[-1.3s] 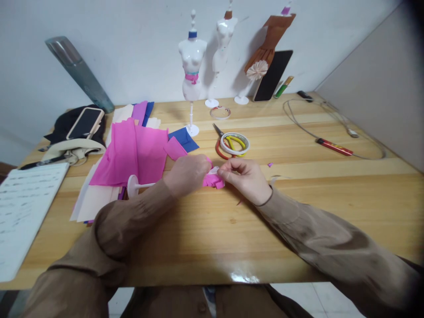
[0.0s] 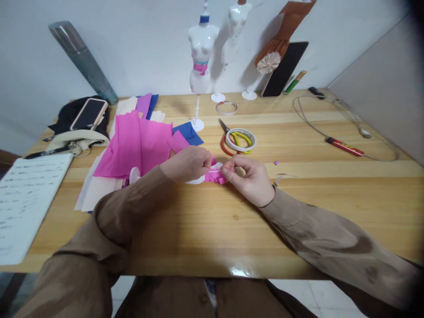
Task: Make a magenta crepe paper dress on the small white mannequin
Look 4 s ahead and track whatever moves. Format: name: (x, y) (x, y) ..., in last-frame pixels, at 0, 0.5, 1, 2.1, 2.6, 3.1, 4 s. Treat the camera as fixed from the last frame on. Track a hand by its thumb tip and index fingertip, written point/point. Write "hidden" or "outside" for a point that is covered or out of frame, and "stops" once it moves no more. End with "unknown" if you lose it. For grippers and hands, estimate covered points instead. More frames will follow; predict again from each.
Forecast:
left hand: (202, 165)/(201, 171) (201, 169)/(202, 171) (201, 171)/(201, 175) (206, 165)/(203, 170) (206, 164)/(201, 168) (207, 168)/(204, 172) (209, 171)/(206, 174)

